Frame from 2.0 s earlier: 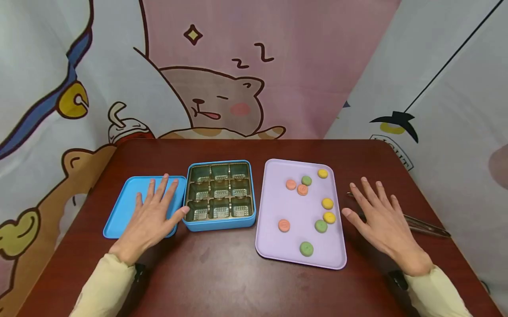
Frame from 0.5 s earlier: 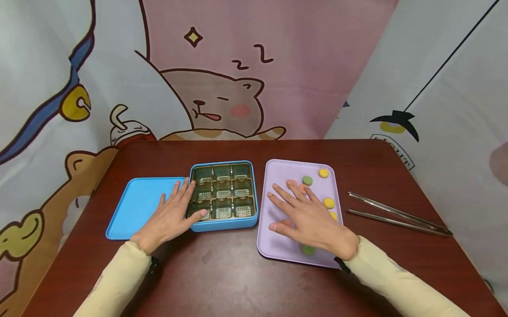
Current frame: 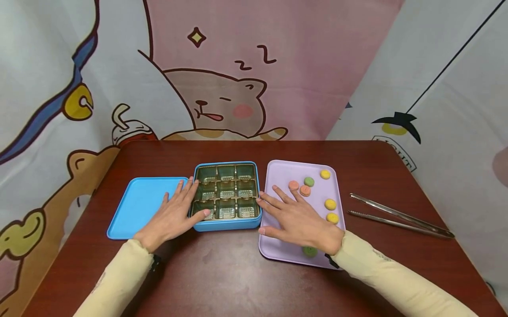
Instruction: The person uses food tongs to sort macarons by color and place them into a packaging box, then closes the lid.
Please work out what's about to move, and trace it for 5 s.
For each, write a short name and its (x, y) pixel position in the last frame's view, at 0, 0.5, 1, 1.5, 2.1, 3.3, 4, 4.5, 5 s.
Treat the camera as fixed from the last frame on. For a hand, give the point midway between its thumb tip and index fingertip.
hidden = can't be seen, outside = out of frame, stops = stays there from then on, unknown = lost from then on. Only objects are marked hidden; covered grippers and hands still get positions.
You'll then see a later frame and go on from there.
metal food tongs: (400, 219) (400, 219) (400, 219) (400, 219) (406, 213) (396, 204) (361, 216) (350, 226) (346, 226)
right hand: (264, 215) (266, 216) (323, 207) (376, 204) (393, 211) (393, 210) (359, 221) (346, 231) (341, 232)

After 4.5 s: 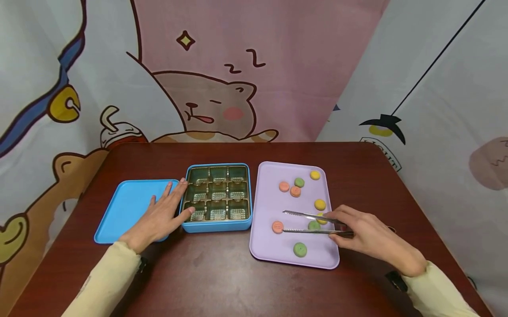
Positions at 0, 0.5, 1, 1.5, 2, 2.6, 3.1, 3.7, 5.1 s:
metal food tongs: (329, 225) (326, 226) (324, 226) (323, 226) (319, 225) (274, 211) (245, 202) (238, 203) (329, 191)
pink macaron: (278, 226) (278, 226) (278, 226) (278, 227) (272, 224) (228, 215) (201, 210) (192, 217) (198, 217)
right hand: (333, 230) (328, 231) (327, 230) (326, 230) (322, 228) (282, 215) (250, 207) (243, 205) (340, 202)

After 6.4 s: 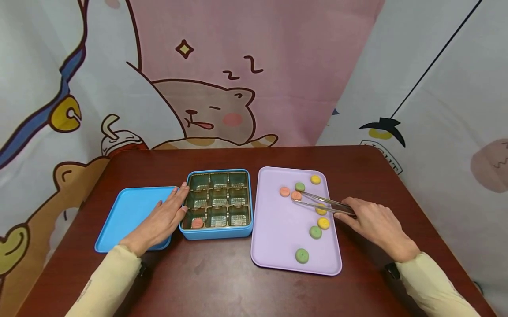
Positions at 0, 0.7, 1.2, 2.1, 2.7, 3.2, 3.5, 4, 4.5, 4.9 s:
metal food tongs: (331, 205) (331, 205) (322, 202) (291, 195) (269, 196) (250, 199) (243, 194) (241, 192) (241, 192) (263, 184)
pink macaron: (296, 195) (297, 195) (282, 191) (247, 188) (224, 193) (206, 200) (200, 196) (198, 196) (199, 204) (199, 204)
right hand: (346, 213) (347, 214) (335, 210) (302, 202) (278, 201) (258, 202) (251, 199) (247, 198) (248, 196) (275, 192)

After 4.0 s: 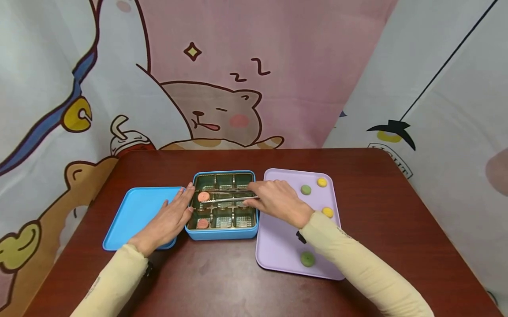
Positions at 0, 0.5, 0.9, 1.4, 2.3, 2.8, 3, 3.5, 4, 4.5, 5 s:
metal food tongs: (246, 194) (246, 193) (268, 186) (308, 189) (329, 200) (328, 201) (328, 202) (327, 202) (327, 199) (316, 197) (303, 192)
pink macaron: (290, 193) (290, 193) (290, 193) (290, 193) (290, 193) (290, 193) (290, 193) (290, 193) (288, 189) (275, 186) (260, 182)
right hand: (252, 199) (253, 198) (281, 194) (322, 199) (343, 208) (340, 208) (340, 209) (339, 210) (339, 208) (328, 205) (313, 198)

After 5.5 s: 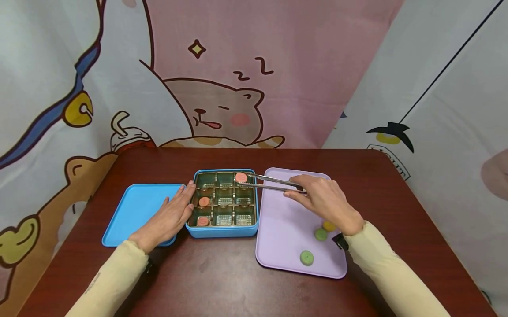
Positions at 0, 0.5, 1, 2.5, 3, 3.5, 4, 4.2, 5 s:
metal food tongs: (284, 185) (264, 184) (252, 180) (247, 179) (270, 176) (296, 176) (316, 183) (328, 185) (340, 197)
pink macaron: (240, 178) (221, 179) (211, 179) (208, 187) stops
right hand: (293, 191) (274, 191) (258, 184) (253, 181) (280, 182) (309, 183) (332, 194) (343, 198) (356, 206)

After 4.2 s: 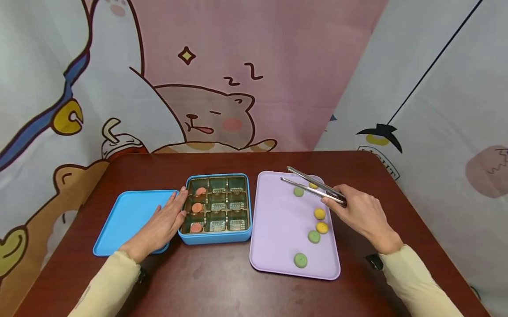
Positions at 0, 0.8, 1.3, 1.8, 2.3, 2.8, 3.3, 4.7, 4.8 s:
metal food tongs: (319, 187) (332, 198) (332, 200) (331, 201) (330, 201) (329, 201) (330, 200) (297, 206) (293, 206)
green macaron: (298, 192) (298, 192) (298, 192) (297, 194) (296, 194) (296, 194) (293, 192) (250, 203) (246, 205)
right hand: (335, 199) (347, 207) (349, 209) (346, 209) (346, 210) (344, 209) (343, 208) (305, 211) (301, 211)

